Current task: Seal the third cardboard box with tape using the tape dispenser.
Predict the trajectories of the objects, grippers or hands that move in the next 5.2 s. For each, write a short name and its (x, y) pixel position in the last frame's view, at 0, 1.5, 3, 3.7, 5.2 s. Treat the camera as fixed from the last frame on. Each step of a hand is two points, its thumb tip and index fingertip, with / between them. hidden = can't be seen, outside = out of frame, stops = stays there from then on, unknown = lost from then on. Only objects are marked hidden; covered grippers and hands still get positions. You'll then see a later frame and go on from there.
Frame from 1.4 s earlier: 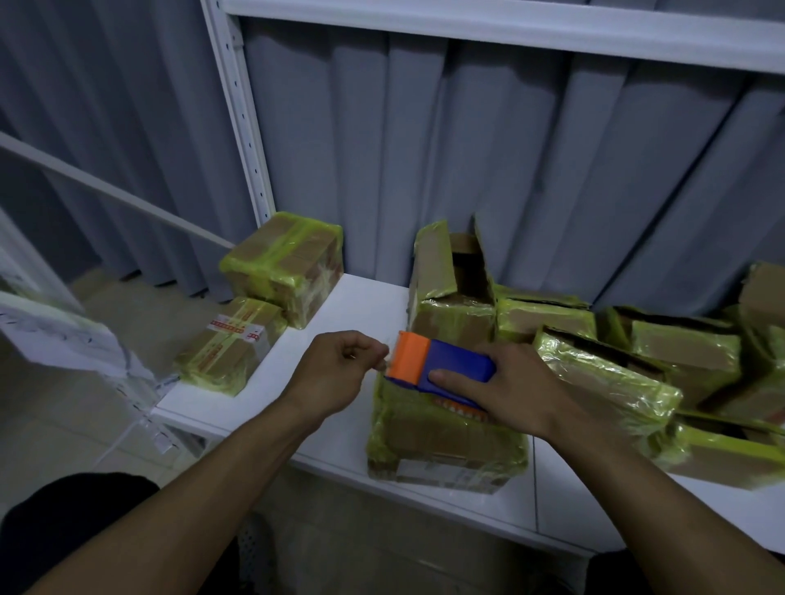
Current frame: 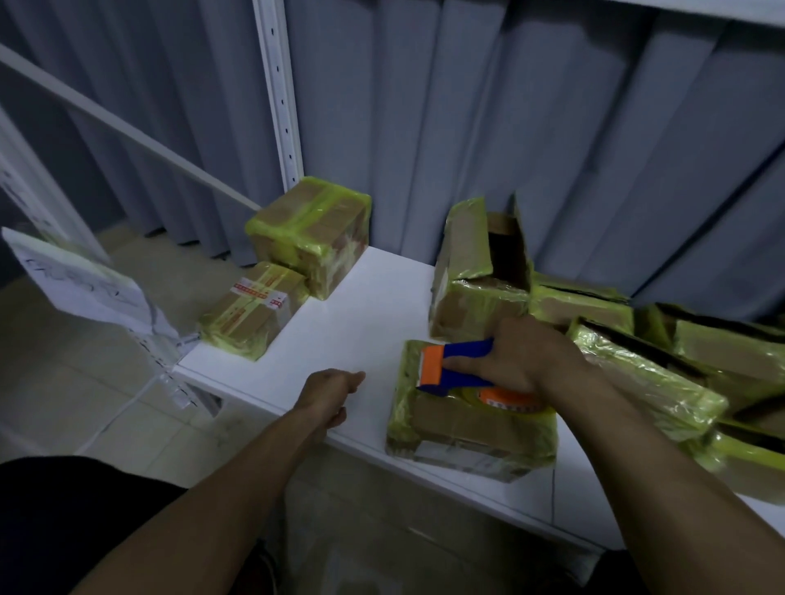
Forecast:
blue and orange tape dispenser: (464, 368) (477, 379) (482, 381) (524, 394) (550, 410)
cardboard box with yellow tape: (471, 423) (471, 423) (453, 411) (455, 410) (431, 393)
left hand: (362, 373)/(356, 383) (405, 376)/(411, 400) (434, 433)/(419, 369) (428, 431)/(415, 369) (448, 435)/(437, 371)
right hand: (443, 358)/(493, 364) (471, 363)/(501, 383) (464, 369)/(494, 371) (515, 381)/(537, 392) (543, 394)/(571, 424)

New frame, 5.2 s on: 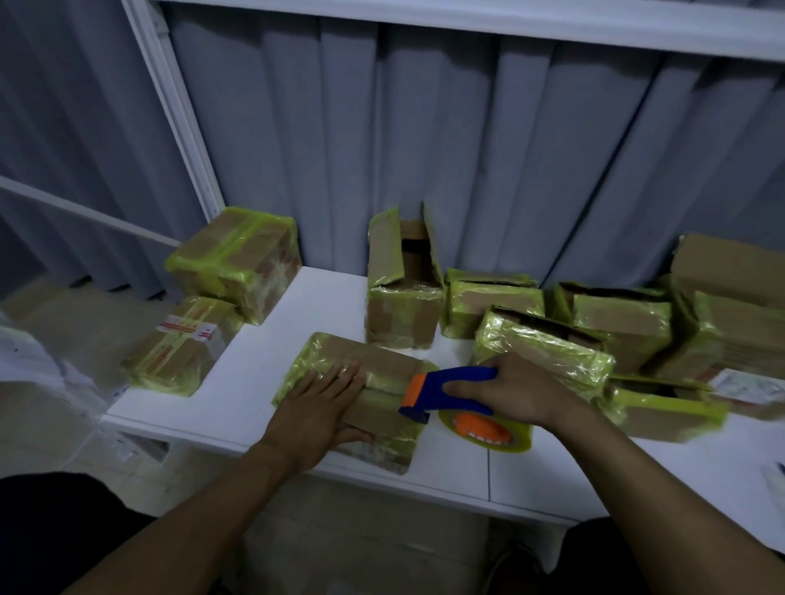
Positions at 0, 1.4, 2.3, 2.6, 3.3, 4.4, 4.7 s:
blue and orange tape dispenser: (451, 393) (440, 412) (443, 428) (469, 454) (435, 436) (435, 416) (449, 423)
cardboard box with yellow tape: (356, 396) (324, 381) (336, 380) (337, 379) (334, 375) (326, 376) (325, 384)
left hand: (372, 433)/(362, 376) (376, 424)/(368, 372) (378, 438)/(387, 377) (376, 440)/(389, 376) (395, 408)/(389, 380) (361, 402)/(367, 364) (322, 436)/(339, 394)
right hand: (441, 379)/(474, 402) (441, 404)/(464, 425) (433, 427)/(459, 455) (459, 455)/(483, 479) (415, 435)/(452, 451) (409, 418)/(449, 435) (435, 425)/(468, 452)

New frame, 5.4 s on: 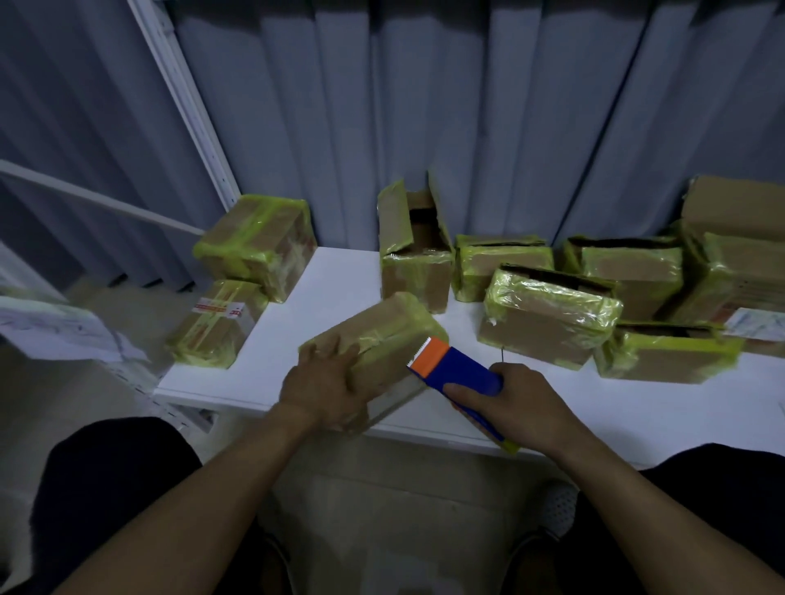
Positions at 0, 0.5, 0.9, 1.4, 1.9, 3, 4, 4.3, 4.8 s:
blue and orange tape dispenser: (459, 378) (447, 376) (456, 387) (443, 385) (433, 390) (437, 400) (436, 391) stops
cardboard box with yellow tape: (374, 356) (397, 356) (416, 347) stops
left hand: (380, 391)/(356, 345) (376, 397)/(372, 363) (396, 389)/(386, 350) (386, 363)/(395, 362) (376, 367)/(379, 363) (334, 381)/(340, 383) (375, 384)/(366, 377) (380, 392)/(383, 375) (393, 399)/(396, 371)
right hand: (448, 383)/(480, 396) (439, 385)/(466, 392) (449, 401)/(470, 402) (440, 406)/(462, 403) (431, 416)/(446, 405) (423, 404)/(477, 411) (417, 395)/(459, 385) (417, 395)/(460, 386) (421, 399)/(463, 392)

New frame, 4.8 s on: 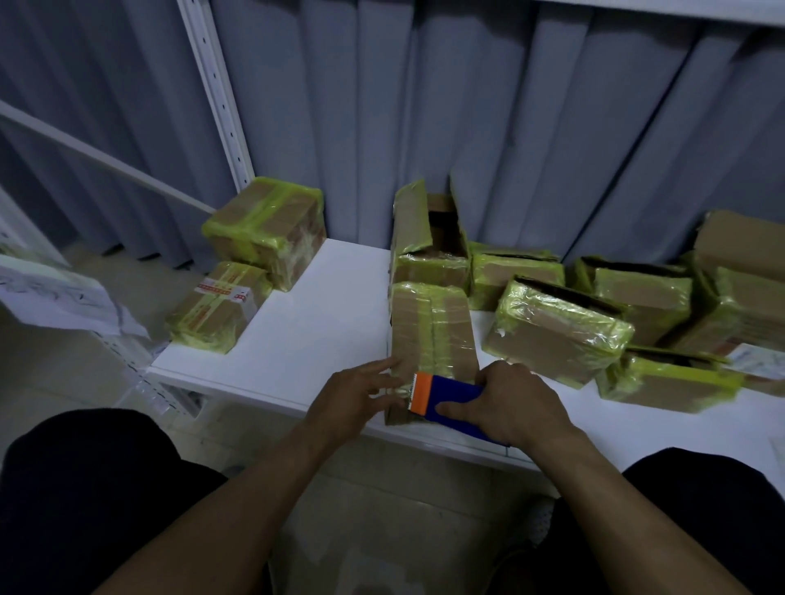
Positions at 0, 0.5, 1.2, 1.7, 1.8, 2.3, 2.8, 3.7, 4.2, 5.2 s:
blue and orange tape dispenser: (454, 400) (462, 400) (471, 401) (467, 403) (458, 404) (467, 406) (458, 408) (464, 419) (478, 418) (434, 401)
cardboard box with yellow tape: (432, 348) (440, 350) (424, 350) (421, 348) (418, 349) (409, 352) (404, 350) (399, 347) (386, 343) (382, 339)
left hand: (401, 401)/(406, 372) (402, 398)/(409, 378) (384, 408)/(399, 380) (395, 416)/(413, 387) (384, 424)/(405, 390) (364, 405)/(387, 382) (392, 410)/(410, 381) (379, 392)/(391, 379) (355, 396)/(396, 379) (386, 388)/(397, 379)
right hand: (434, 404)/(475, 401) (449, 407)/(490, 408) (455, 403)/(499, 402) (450, 407)/(492, 407) (442, 408)/(485, 411) (450, 411)/(501, 414) (445, 412)/(486, 413) (451, 423)/(497, 434) (461, 425)/(504, 425) (419, 403)/(457, 393)

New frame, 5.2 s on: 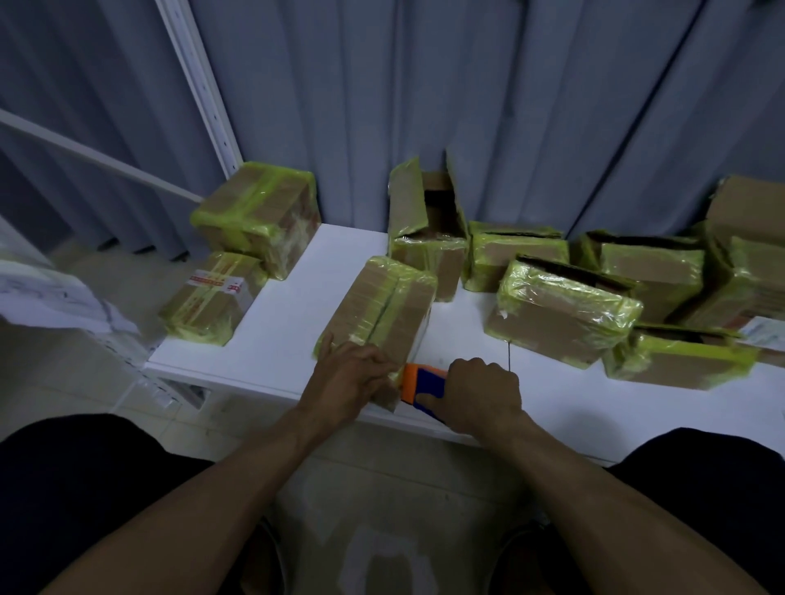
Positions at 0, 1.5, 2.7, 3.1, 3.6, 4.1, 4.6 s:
blue and orange tape dispenser: (434, 389) (462, 363) (438, 397) (433, 395) (410, 390) (417, 384) (392, 371)
cardboard box with yellow tape: (378, 328) (359, 341) (390, 332) stops
left hand: (384, 377)/(395, 367) (419, 405)/(399, 365) (375, 369)/(379, 365) (379, 367)/(379, 360) (343, 354)/(348, 352) (302, 344)/(302, 343) (303, 358)/(305, 360)
right hand: (419, 392)/(458, 379) (450, 362)/(484, 389) (434, 406)/(455, 412) (432, 409)/(452, 412) (409, 399)/(432, 408) (407, 388)/(452, 400) (368, 382)/(420, 358)

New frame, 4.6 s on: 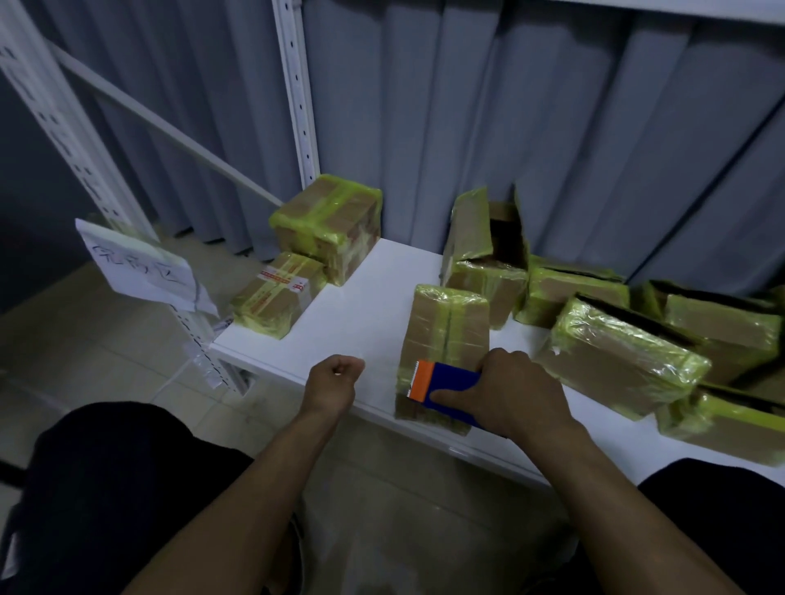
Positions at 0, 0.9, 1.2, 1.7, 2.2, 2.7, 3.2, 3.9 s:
blue and orange tape dispenser: (451, 388) (451, 384) (460, 391) (480, 390) (503, 399) (507, 404) stops
left hand: (361, 361)/(363, 364) (400, 370)/(415, 367) (404, 382)/(416, 361) (417, 391)/(427, 368) (407, 385)/(416, 366) (399, 406)/(427, 380) (423, 406)/(439, 382) (400, 396)/(418, 375)
right hand: (430, 394)/(479, 380) (425, 390)/(477, 372) (455, 426)/(474, 394) (478, 402)/(500, 398) (505, 411)/(533, 413) stops

